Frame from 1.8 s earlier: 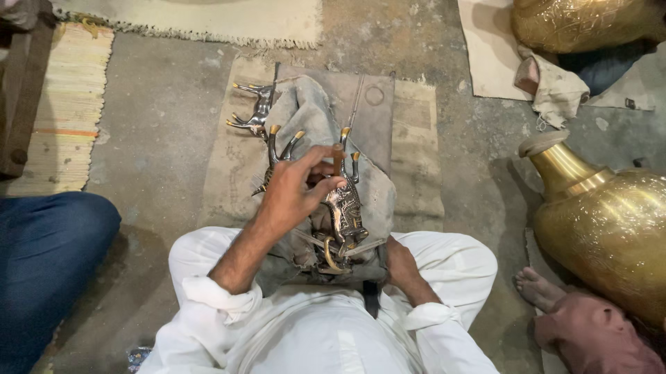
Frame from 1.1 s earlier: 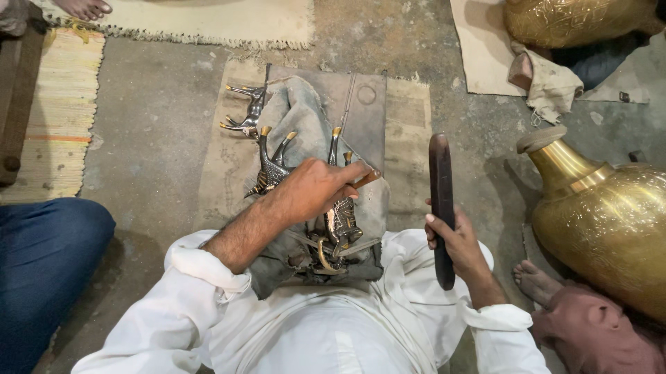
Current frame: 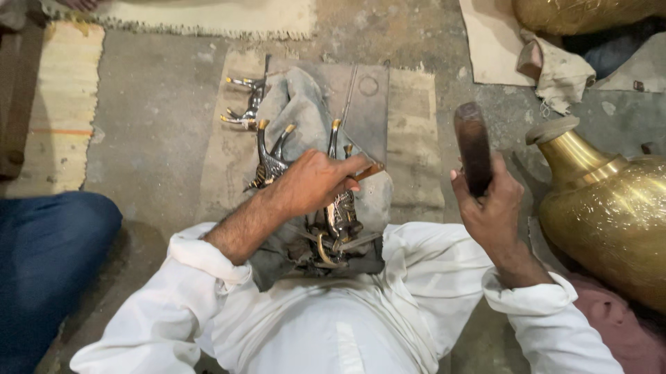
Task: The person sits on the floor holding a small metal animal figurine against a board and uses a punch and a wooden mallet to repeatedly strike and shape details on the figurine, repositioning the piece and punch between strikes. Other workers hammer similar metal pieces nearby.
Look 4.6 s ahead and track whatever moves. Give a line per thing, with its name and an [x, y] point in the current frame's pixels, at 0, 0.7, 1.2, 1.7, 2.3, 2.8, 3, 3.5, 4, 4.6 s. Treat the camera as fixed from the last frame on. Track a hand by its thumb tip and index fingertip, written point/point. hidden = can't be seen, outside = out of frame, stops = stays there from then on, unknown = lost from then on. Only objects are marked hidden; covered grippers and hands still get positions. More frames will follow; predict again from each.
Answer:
dark wooden mallet stick: [476, 161] [459, 187] [448, 169] [492, 139] [435, 189] [442, 120] [438, 131] [446, 128] [465, 138] [444, 113]
small brown metal punch: [367, 172] [359, 168] [367, 164] [367, 161] [338, 145] [346, 150] stops
left hand: [361, 185]/[363, 165] [360, 183]/[362, 155] [362, 182]/[360, 160] [362, 180]/[358, 158] [346, 164]/[335, 137] [350, 166]/[343, 139] [349, 164]/[342, 140] [350, 166]/[344, 140] [346, 162]/[341, 135] [344, 167]/[345, 137]
right hand: [453, 174]/[470, 162] [456, 192]/[452, 170] [444, 175]/[452, 151] [458, 162]/[472, 146] [422, 190]/[413, 182] [431, 143]/[447, 120] [438, 150]/[429, 114] [446, 139]/[441, 116] [458, 142]/[446, 127] [448, 131]/[451, 112]

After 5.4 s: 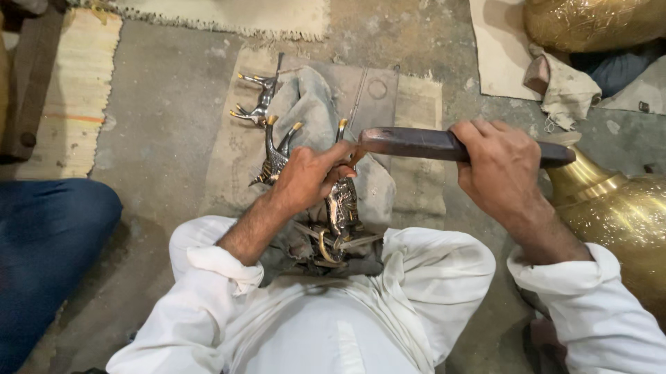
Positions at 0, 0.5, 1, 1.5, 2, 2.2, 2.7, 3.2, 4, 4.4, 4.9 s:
dark wooden mallet stick: [465, 148] [464, 152] [449, 123] [456, 144] [467, 152] [460, 141] [459, 121] [443, 127] [465, 119] [460, 141] [467, 127]
small brown metal punch: [354, 160] [353, 158] [351, 152] [353, 155] [358, 162] [358, 162] [355, 148] [351, 152] [355, 158] [357, 157] [362, 145]
left hand: [354, 172]/[354, 149] [351, 171]/[353, 147] [352, 167]/[352, 138] [351, 168]/[351, 143] [353, 172]/[354, 153] [351, 171]/[358, 150] [356, 164]/[355, 134] [354, 167]/[353, 139] [354, 167]/[355, 145] [352, 167]/[357, 146] [360, 163]/[359, 135]
right hand: [461, 150]/[458, 138] [465, 159]/[460, 140] [447, 148]/[463, 124] [454, 154]/[458, 136] [462, 158]/[459, 143] [467, 152]/[471, 135] [466, 142]/[475, 121] [454, 146]/[458, 120] [463, 137]/[478, 114] [464, 148]/[465, 129] [468, 131]/[469, 113]

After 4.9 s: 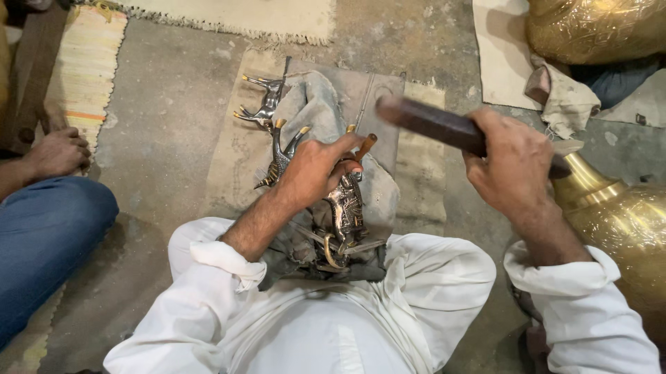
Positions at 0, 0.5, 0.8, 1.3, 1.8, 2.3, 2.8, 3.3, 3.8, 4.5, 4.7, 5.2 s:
dark wooden mallet stick: [468, 135] [431, 208] [402, 243] [453, 182] [454, 183] [468, 179] [458, 197] [451, 178] [474, 159] [466, 172] [461, 188] [457, 176]
small brown metal punch: [363, 150] [320, 156] [353, 177] [369, 175] [372, 175] [374, 177] [361, 169] [365, 176] [368, 175] [365, 175] [356, 179] [352, 181]
left hand: [361, 167]/[361, 140] [332, 174]/[324, 152] [355, 192]/[354, 167] [364, 190]/[369, 166] [365, 190]/[370, 166] [366, 192]/[372, 167] [359, 185]/[362, 161] [362, 191]/[362, 169] [362, 188]/[366, 165] [361, 189]/[365, 164] [357, 193]/[358, 171] [360, 192]/[355, 171]
right hand: [469, 138]/[471, 121] [412, 225]/[417, 216] [387, 250]/[388, 240] [436, 201]/[449, 188] [451, 196]/[465, 177] [456, 202]/[463, 185] [456, 208]/[455, 186] [456, 189]/[459, 166] [459, 187]/[467, 166] [465, 190]/[470, 172] [458, 197]/[459, 176] [457, 184]/[451, 162]

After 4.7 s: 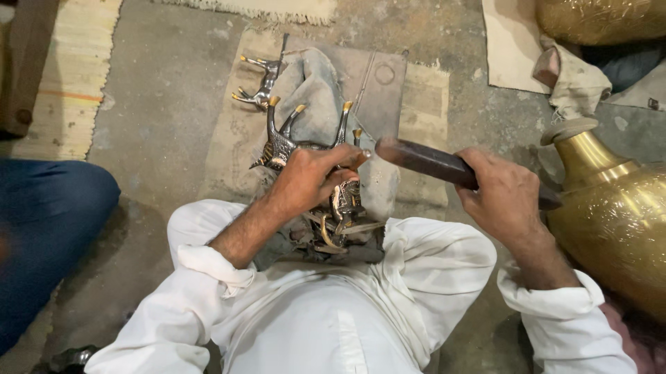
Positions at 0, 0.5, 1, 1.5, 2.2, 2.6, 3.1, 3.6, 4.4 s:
dark wooden mallet stick: [464, 173] [461, 161] [454, 147] [470, 155] [454, 121] [470, 143] [465, 144] [489, 154] [464, 165]
left hand: [358, 178]/[359, 156] [361, 177]/[356, 155] [361, 178]/[360, 154] [355, 175]/[355, 153] [355, 178]/[352, 152] [356, 180]/[354, 152] [358, 179]/[356, 156] [352, 170]/[349, 146] [342, 184]/[362, 160]
right hand: [461, 182]/[462, 162] [460, 170]/[454, 146] [460, 156]/[470, 139] [467, 164]/[464, 145] [463, 142]/[461, 123] [463, 146]/[461, 128] [469, 151]/[470, 131] [472, 162]/[461, 141] [466, 169]/[463, 146]

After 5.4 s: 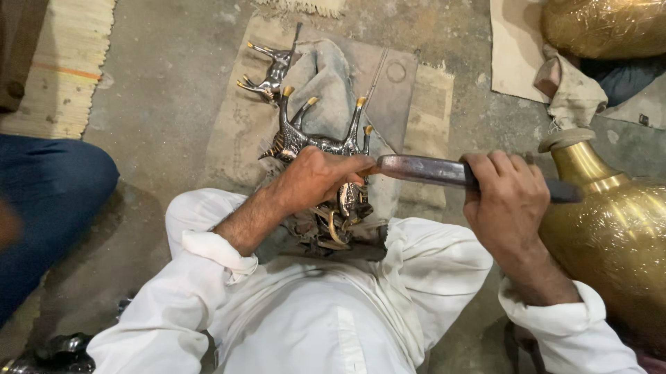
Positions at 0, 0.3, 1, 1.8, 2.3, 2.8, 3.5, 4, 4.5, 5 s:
dark wooden mallet stick: [477, 178] [473, 179] [474, 182] [464, 167] [473, 167] [479, 168] [458, 160] [451, 134] [462, 146] [476, 157]
left hand: [345, 178]/[371, 161] [347, 185]/[372, 162] [359, 180]/[369, 158] [358, 180]/[358, 159] [358, 182]/[361, 159] [347, 178]/[363, 156] [356, 180]/[358, 155] [356, 180]/[359, 153] [354, 179]/[360, 157] [356, 178]/[355, 152]
right hand: [469, 181]/[476, 162] [470, 183]/[474, 163] [469, 190]/[473, 162] [460, 172]/[456, 149] [463, 170]/[466, 152] [472, 167]/[468, 152] [452, 169]/[456, 147] [458, 153]/[461, 134] [464, 162]/[464, 143] [468, 170]/[463, 149]

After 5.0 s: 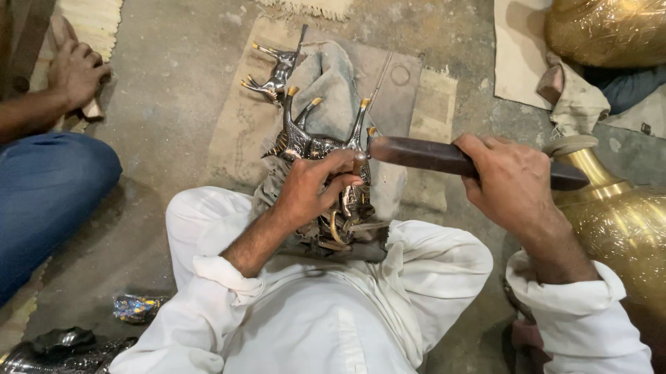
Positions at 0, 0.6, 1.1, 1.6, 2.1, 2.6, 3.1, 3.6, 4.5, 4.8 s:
dark wooden mallet stick: [477, 162] [468, 170] [467, 168] [476, 171] [467, 176] [470, 154] [479, 154] [453, 174] [458, 172] [478, 161]
small brown metal punch: [356, 167] [359, 172] [361, 174] [356, 170] [362, 180] [365, 180] [363, 178] [367, 182] stops
left hand: [356, 180]/[355, 154] [359, 187]/[363, 162] [358, 188]/[363, 162] [357, 182]/[358, 163] [360, 192]/[364, 169] [360, 194]/[366, 169] [363, 189]/[367, 164] [362, 198]/[366, 172] stops
right hand: [468, 175]/[464, 153] [461, 174]/[462, 159] [462, 169]/[465, 156] [466, 177]/[461, 159] [458, 178]/[464, 161] [456, 173]/[468, 160] [468, 169]/[482, 158] [453, 183]/[461, 165] [455, 178]/[466, 163] [460, 182]/[464, 166]

